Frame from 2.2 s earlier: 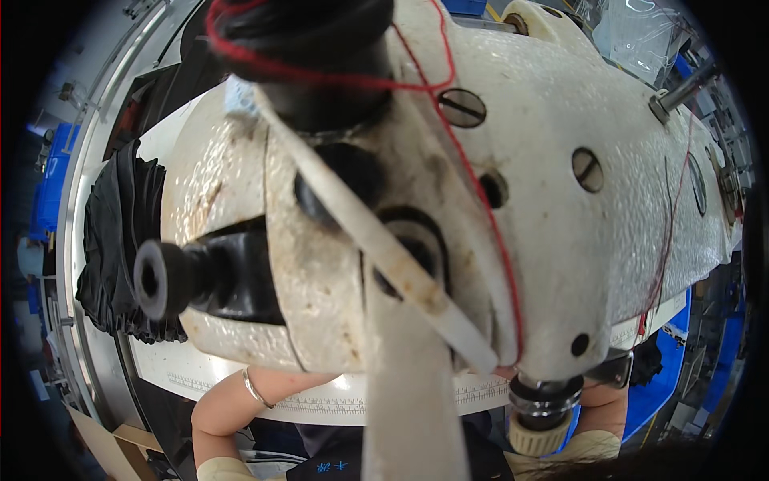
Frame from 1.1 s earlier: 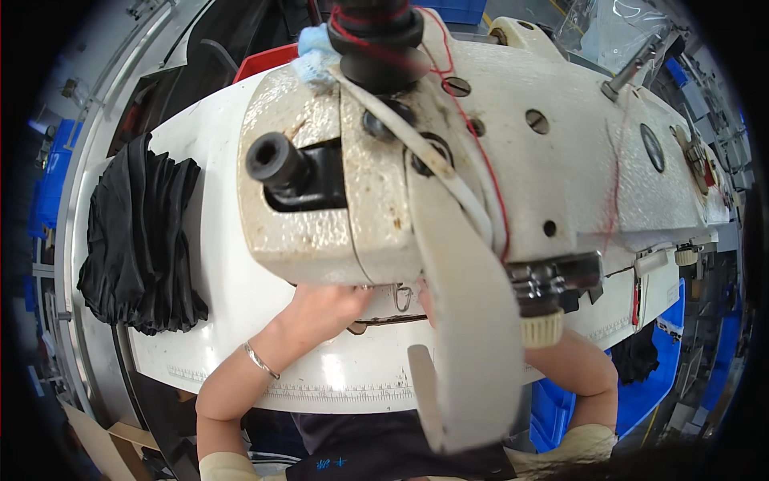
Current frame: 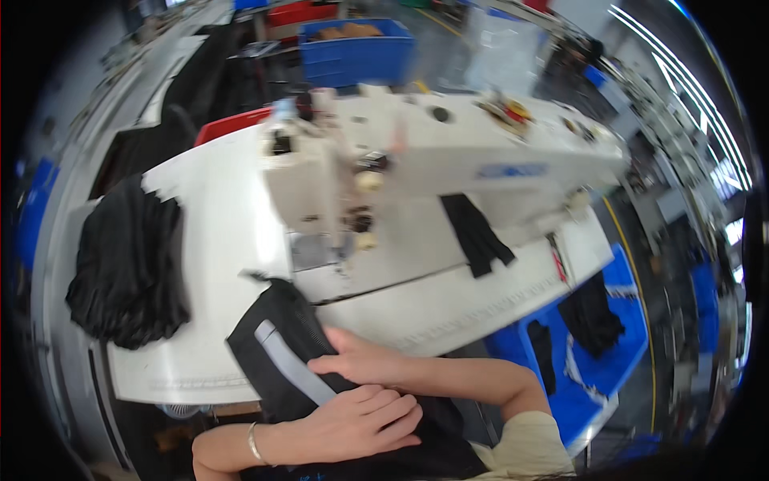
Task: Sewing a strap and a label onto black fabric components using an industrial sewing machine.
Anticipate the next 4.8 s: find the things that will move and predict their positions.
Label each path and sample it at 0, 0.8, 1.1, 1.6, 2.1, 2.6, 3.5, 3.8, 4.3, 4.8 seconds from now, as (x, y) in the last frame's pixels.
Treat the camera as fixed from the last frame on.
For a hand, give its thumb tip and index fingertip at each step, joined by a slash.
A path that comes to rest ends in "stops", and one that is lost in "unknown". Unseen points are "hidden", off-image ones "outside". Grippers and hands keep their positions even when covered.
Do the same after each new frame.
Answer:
black fabric pouch with grey stripe: (294, 355) (537, 336) (537, 344) stops
black fabric pouch with grey stripe and white label: hidden hidden (114, 260) (114, 260) (140, 125) (243, 305) (241, 312) (288, 325) (286, 326) (284, 313)
left hand: (414, 436)/(412, 415) (355, 372)/(361, 352) (339, 368)/(344, 353) (68, 343)/(65, 322) (122, 281)/(115, 255) (150, 266)/(150, 260) (224, 281)/(222, 268) (288, 254)/(284, 247) (276, 252)/(282, 237) (252, 224)/(255, 211)
right hand: (303, 366)/(292, 341) (485, 354)/(500, 334) (531, 365)/(529, 348) (157, 328)/(135, 308) (180, 79)/(168, 74) (263, 382)/(247, 360) (285, 317)/(267, 297) (347, 360)/(314, 340) (344, 343)/(327, 327) (342, 341)/(327, 319)

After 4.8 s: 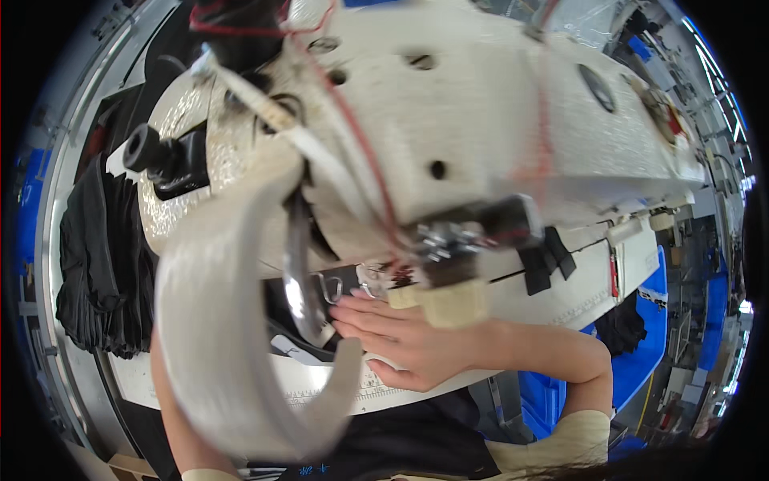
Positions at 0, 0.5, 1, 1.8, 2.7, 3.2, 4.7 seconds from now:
black fabric pouch with grey stripe and white label: (294, 331) (282, 297) (282, 297) (282, 297) (282, 297) (282, 297) (210, 269)
black zipper strap: (543, 255) (539, 249) (622, 335) outside (350, 475) outside (376, 359)
left hand: (251, 203)/(256, 184) (359, 389)/(375, 369) (524, 197)/(503, 178) (342, 432)/(355, 421) (176, 412)/(179, 407) (377, 478)/(384, 475) (326, 311)/(340, 288)
right hand: (367, 363)/(350, 335) (496, 148)/(490, 135) (700, 334)/(701, 310) (393, 432)/(381, 412) (610, 346)/(601, 342) (387, 477)/(373, 467) (392, 311)/(387, 298)

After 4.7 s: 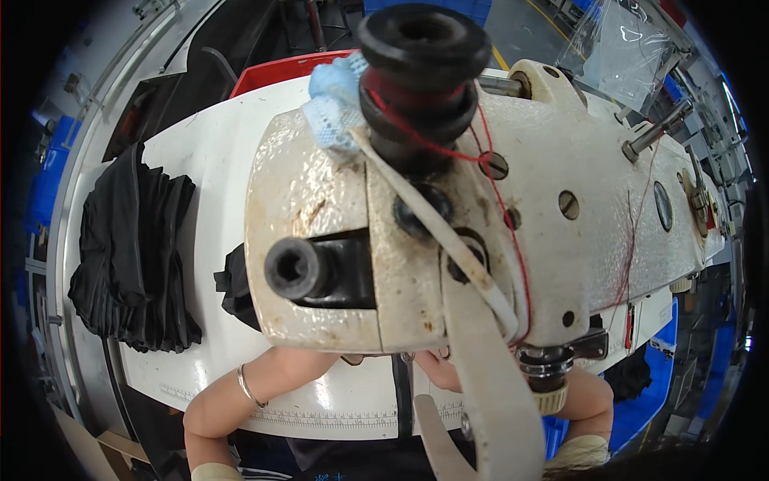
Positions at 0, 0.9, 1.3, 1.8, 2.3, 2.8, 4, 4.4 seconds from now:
black fabric pouch with grey stripe and white label: (238, 286) (232, 290) (233, 298) (249, 312) (248, 284) (265, 289) (270, 349) (271, 350)
black zipper strap: (402, 394) (403, 402) (401, 396) (398, 388) (399, 383) (395, 373) (397, 397) (398, 397)
left hand: (352, 339)/(370, 320) (354, 340)/(375, 322) (352, 349)/(373, 329) (360, 348)/(377, 326) (356, 336)/(371, 318) (353, 353)/(360, 327) (363, 368)/(377, 348) (368, 372)/(384, 351)
right hand: (417, 346)/(414, 333) (404, 358)/(400, 341) (421, 355)/(417, 339) (415, 339)/(391, 329) (409, 336)/(411, 341) (439, 327)/(427, 313) (421, 374)/(407, 358) (417, 371)/(402, 369)

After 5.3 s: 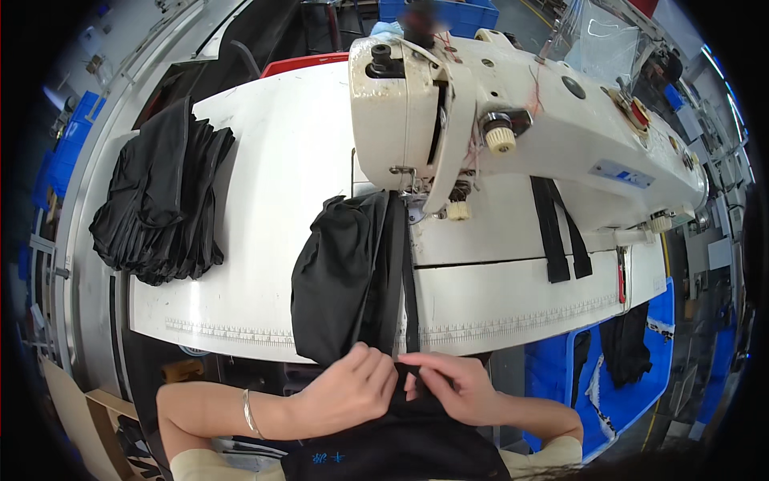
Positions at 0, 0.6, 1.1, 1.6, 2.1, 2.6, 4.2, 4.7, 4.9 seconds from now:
black fabric pouch with grey stripe and white label: (346, 277) (304, 207) (351, 274) (352, 275) (352, 275) (348, 275) (398, 275) (322, 101) (310, 144)
black zipper strap: (410, 295) (403, 282) (410, 292) (412, 290) (411, 289) (410, 264) (434, 282) (449, 278) (443, 288)
left hand: (371, 377)/(372, 365) (263, 178)/(273, 175) (373, 369)/(393, 350) (369, 374)/(390, 351) (381, 368)/(395, 349) (377, 326)/(393, 305) (364, 269)/(388, 248) (364, 245)/(384, 228) (362, 219)/(375, 202)
right hand: (411, 394)/(401, 351) (425, 383)/(412, 363) (427, 386)/(418, 363) (424, 388)/(416, 367) (423, 388)/(416, 366) (423, 348)/(416, 325) (441, 261)/(439, 251) (412, 260)/(403, 245) (423, 258)/(411, 238)

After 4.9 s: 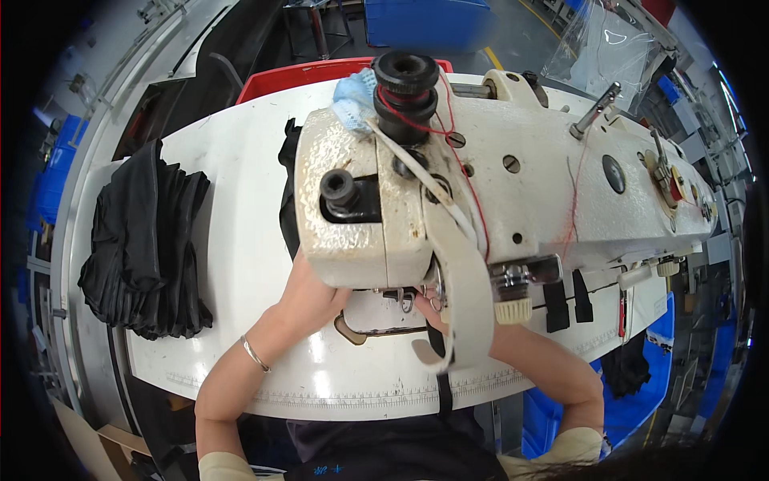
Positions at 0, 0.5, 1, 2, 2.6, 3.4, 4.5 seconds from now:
black fabric pouch with grey stripe and white label: (291, 192) (290, 327) (251, 337) (261, 264) (271, 270) (295, 263) (271, 267)
black zipper strap: (440, 361) (370, 385) (380, 380) (380, 372) (396, 361) (394, 394) (394, 394)
left hand: (353, 275)/(366, 255) (323, 350)/(330, 341) (358, 333)/(351, 292) (363, 259)/(375, 231) (340, 324)/(350, 290) (221, 355)/(251, 321) (312, 325)/(332, 301)
right hand: (420, 304)/(407, 284) (383, 396)/(383, 388) (365, 322)/(353, 322) (416, 335)/(388, 307) (418, 374)/(392, 354) (321, 288)/(325, 272) (355, 316)/(355, 302)

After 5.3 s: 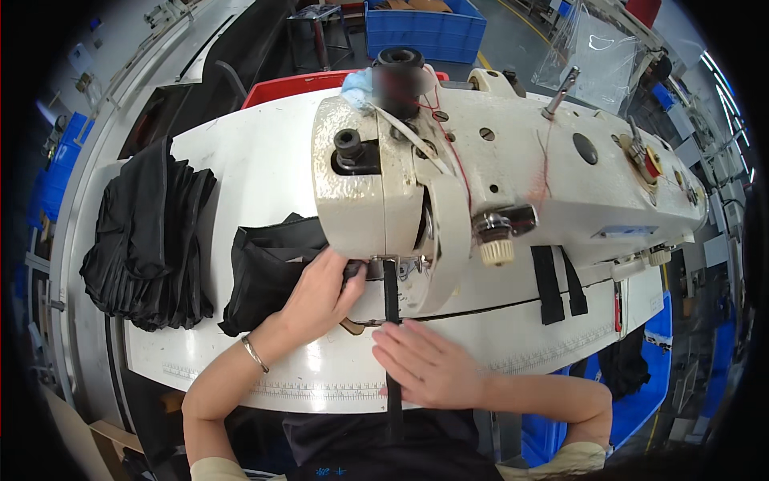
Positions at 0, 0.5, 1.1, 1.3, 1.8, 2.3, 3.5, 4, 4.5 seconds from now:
black fabric pouch with grey stripe and white label: (276, 267) (238, 289) (231, 327) (228, 327) (226, 333) (253, 313) (249, 286) (253, 283) (259, 276)
black zipper strap: (392, 331) (394, 365) hidden hidden hidden (392, 363) (387, 353) stops
left hand: (358, 284)/(360, 261) (344, 308)/(363, 289) (350, 310)/(368, 294) (349, 311)/(364, 291) (353, 315)/(372, 295) (354, 321)/(375, 300) (358, 311)/(373, 293) (359, 306)/(373, 290) (362, 303)/(373, 289)
right hand: (401, 388)/(384, 348) (393, 339)/(388, 314) (390, 333)/(393, 320) (394, 332)/(397, 318) (395, 353)/(390, 327) (410, 334)/(405, 327) (404, 329)/(392, 307) (407, 329)/(383, 306) (414, 312)/(391, 303)

